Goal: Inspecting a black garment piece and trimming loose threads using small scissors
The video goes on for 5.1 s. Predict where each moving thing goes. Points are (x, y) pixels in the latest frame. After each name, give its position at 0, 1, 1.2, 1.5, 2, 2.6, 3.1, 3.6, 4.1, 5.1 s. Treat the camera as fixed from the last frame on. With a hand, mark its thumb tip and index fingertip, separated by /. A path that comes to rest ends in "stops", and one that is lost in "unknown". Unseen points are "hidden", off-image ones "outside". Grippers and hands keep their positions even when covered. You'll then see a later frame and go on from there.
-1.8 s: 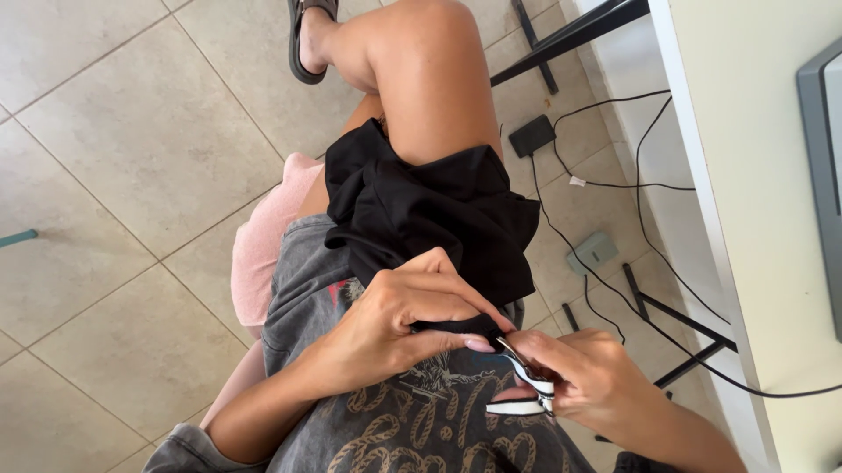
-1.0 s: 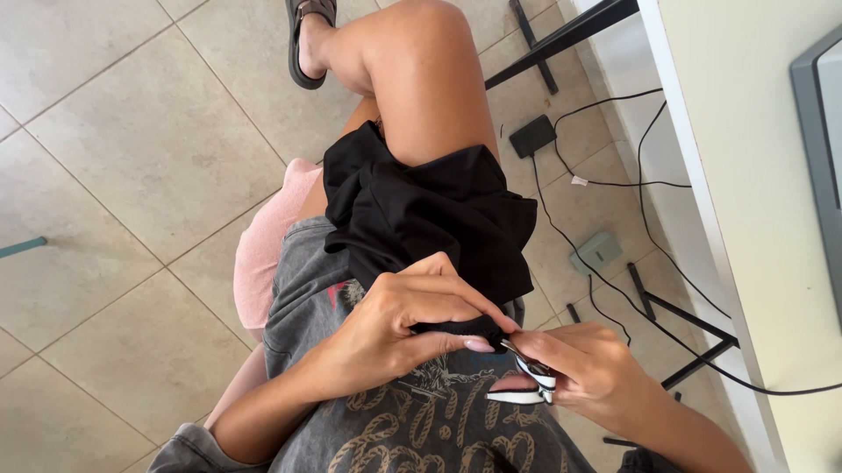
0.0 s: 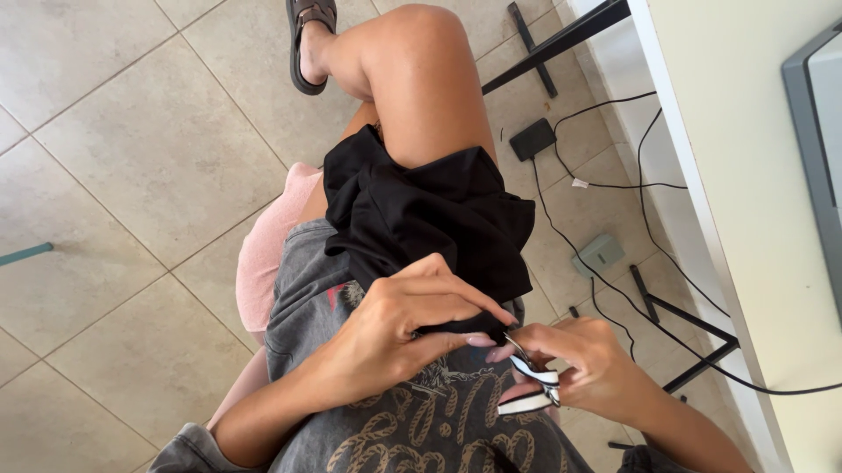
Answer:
small scissors with black-and-white handles: (533, 373) (562, 361) (541, 360) (535, 352) (552, 337) (559, 357) (557, 335) (539, 305) (538, 396) (534, 391)
left hand: (490, 341)/(505, 329) (490, 332)/(484, 326) (488, 330)/(483, 317) (492, 325)/(482, 320) (491, 333)/(487, 314) (488, 335)/(485, 323) (492, 348)/(487, 340) (484, 343)/(502, 341) stops
right hand: (499, 405)/(513, 353) (516, 364)/(540, 329) (506, 335)/(518, 316) (508, 315)/(510, 308) (515, 311)/(511, 308) (526, 312)/(511, 319) (506, 322)/(505, 321) (500, 322)/(502, 294) (500, 455)/(489, 396) (509, 427)/(485, 389)

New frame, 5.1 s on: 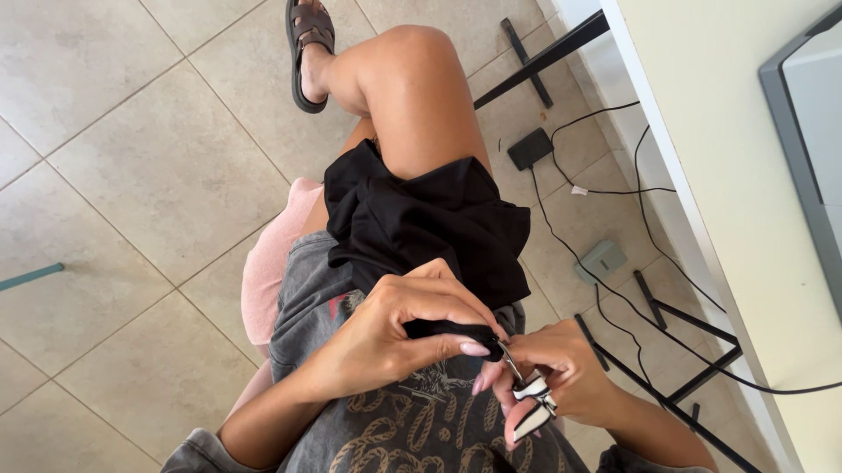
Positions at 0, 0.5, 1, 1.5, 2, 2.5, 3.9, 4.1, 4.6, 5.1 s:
black garment piece: (438, 240) (439, 241) (438, 237) (441, 257) (477, 258) (446, 239) (415, 210) (408, 209) (413, 213) (421, 216)
small scissors with black-and-white handles: (529, 390) (529, 386) (576, 339) (584, 312) (737, 323) (760, 353) hidden hidden hidden hidden
left hand: (484, 348)/(500, 340) (485, 349)/(504, 340) (477, 344)/(492, 331) (468, 317)/(458, 327) (351, 256)/(397, 208) (162, 180)/(188, 134) (472, 252)/(487, 258) (481, 239)/(484, 225) (484, 264)/(490, 233) (484, 272)/(491, 246)
right hand: (505, 425)/(482, 391) (494, 429)/(484, 389) (527, 336)/(542, 302) (538, 316)/(556, 296) (691, 305)/(718, 306) (770, 398)/(782, 346) outside/(710, 15) (499, 215)/(507, 203) (523, 232)/(512, 233) (524, 275)/(524, 268)

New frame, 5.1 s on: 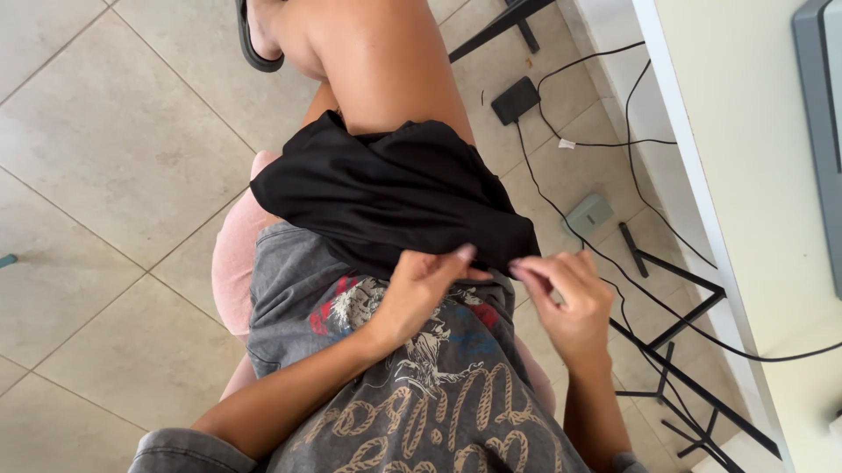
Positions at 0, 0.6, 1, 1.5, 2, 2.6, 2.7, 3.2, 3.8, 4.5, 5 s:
black garment piece: (399, 204) (395, 201) (394, 204) (396, 213) (389, 210) (387, 197) (388, 193) (415, 231) (415, 231) (402, 229) (395, 226)
left hand: (471, 260)/(478, 230) (479, 265)/(473, 242) (477, 264)/(475, 247) (473, 301)/(485, 289) (499, 260)/(498, 264) (481, 234)/(487, 224) (500, 249)/(503, 236) (448, 297)/(443, 290) (483, 330)/(484, 305) (535, 320)/(530, 337) (527, 298)/(523, 305)
right hand: (514, 268)/(515, 261) (515, 266)/(509, 266) (536, 290)/(529, 298) (590, 253)/(575, 267) (597, 230)/(588, 242) (626, 279)/(574, 233) (533, 267)/(541, 236) (583, 275)/(571, 286) (620, 305)/(596, 303) (546, 322)/(573, 310) (542, 314)/(550, 310)

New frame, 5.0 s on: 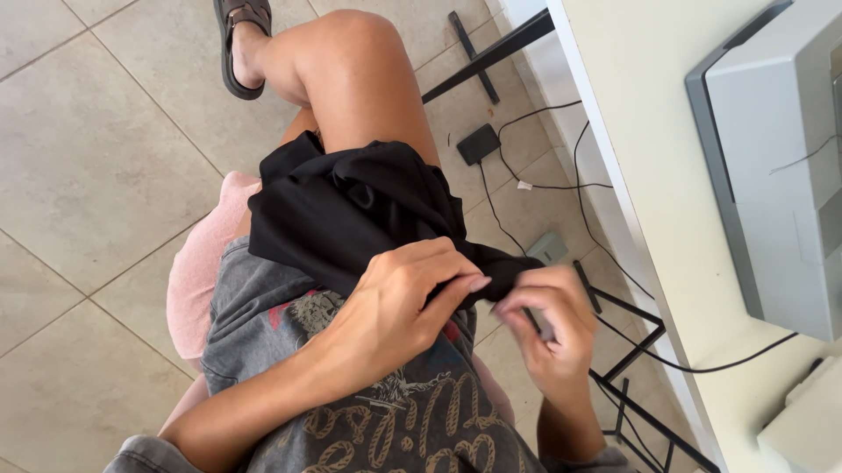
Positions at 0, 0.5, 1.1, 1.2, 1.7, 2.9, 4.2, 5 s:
black garment piece: (368, 223) (366, 218) (369, 215) (368, 216) (369, 220) (357, 222) (404, 233) (375, 267)
left hand: (485, 283)/(482, 294) (455, 240)/(453, 249) (472, 260)/(466, 271) (471, 258)/(467, 268) (487, 305)/(486, 292) (469, 291)/(464, 273) (394, 215)/(401, 188) (277, 297)/(299, 309)
right hand: (499, 308)/(506, 306) (547, 340)/(542, 347) (485, 273)/(488, 280) (488, 270)/(492, 275) (519, 280)/(514, 293) (566, 288)/(557, 294) (564, 189)/(558, 204) (506, 171)/(495, 169)

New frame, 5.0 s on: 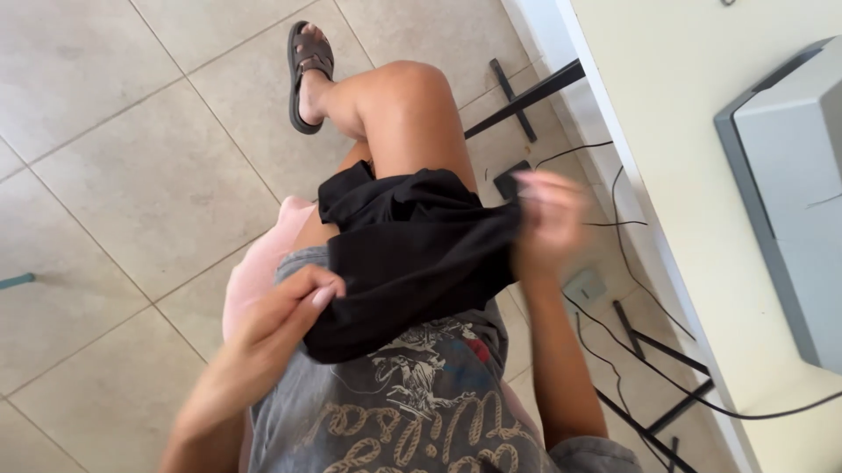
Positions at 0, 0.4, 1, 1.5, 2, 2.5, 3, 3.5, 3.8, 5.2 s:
black garment piece: (414, 273) (407, 272) (413, 246) (402, 247) (402, 254) (399, 251) (422, 249) (428, 255) (412, 253) (399, 250)
left hand: (329, 291)/(345, 305) (315, 358)/(307, 380) (509, 264)/(506, 254) (477, 254)/(472, 223) (469, 223)/(460, 223) (467, 214)/(468, 190) (432, 263)/(419, 247) (436, 248)/(410, 246) (416, 269)/(395, 295) (489, 268)/(501, 246)
right hand: (539, 194)/(529, 192) (483, 160)/(474, 161) (566, 205)/(555, 222) (524, 185)/(510, 201) (561, 192)/(550, 203) (526, 217)/(509, 239) (543, 202)/(527, 222) (539, 205)/(524, 220) (446, 177)/(458, 202) (514, 239)/(500, 251)

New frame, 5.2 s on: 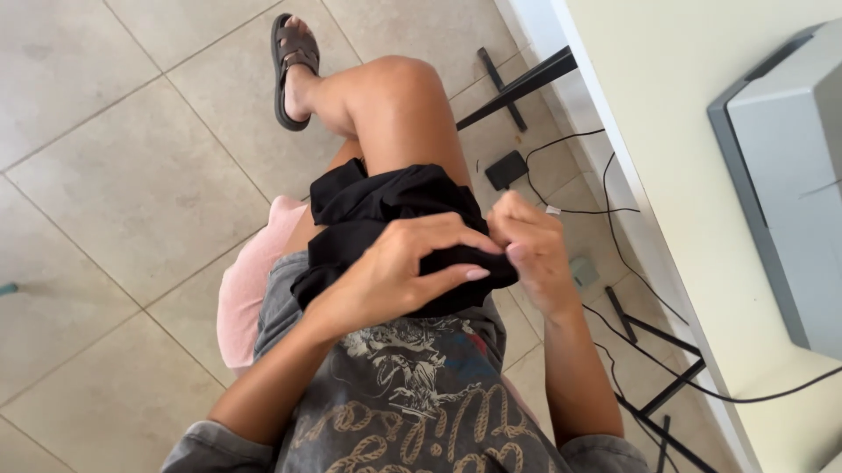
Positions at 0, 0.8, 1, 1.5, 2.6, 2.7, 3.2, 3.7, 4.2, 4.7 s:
black garment piece: (395, 256) (426, 254) (427, 256) (434, 254) (423, 267) (418, 267) (408, 253) (403, 254) (411, 256) (417, 257)
left hand: (486, 273)/(498, 249) (437, 295)/(456, 272) (429, 276)/(448, 261) (435, 266)/(442, 272) (365, 300)/(372, 307) (362, 321)/(370, 327) (430, 332)/(435, 308) (468, 283)/(469, 255) (472, 303)/(473, 273) (469, 310)/(469, 275)
right hand: (510, 241)/(496, 252) (538, 240)/(546, 266) (510, 271)/(527, 236) (537, 257)/(533, 259) (568, 274)/(556, 294) (564, 276)/(553, 303) (555, 288)/(539, 310) (511, 285)/(520, 289) (488, 277)/(494, 284) (567, 280)/(560, 290)

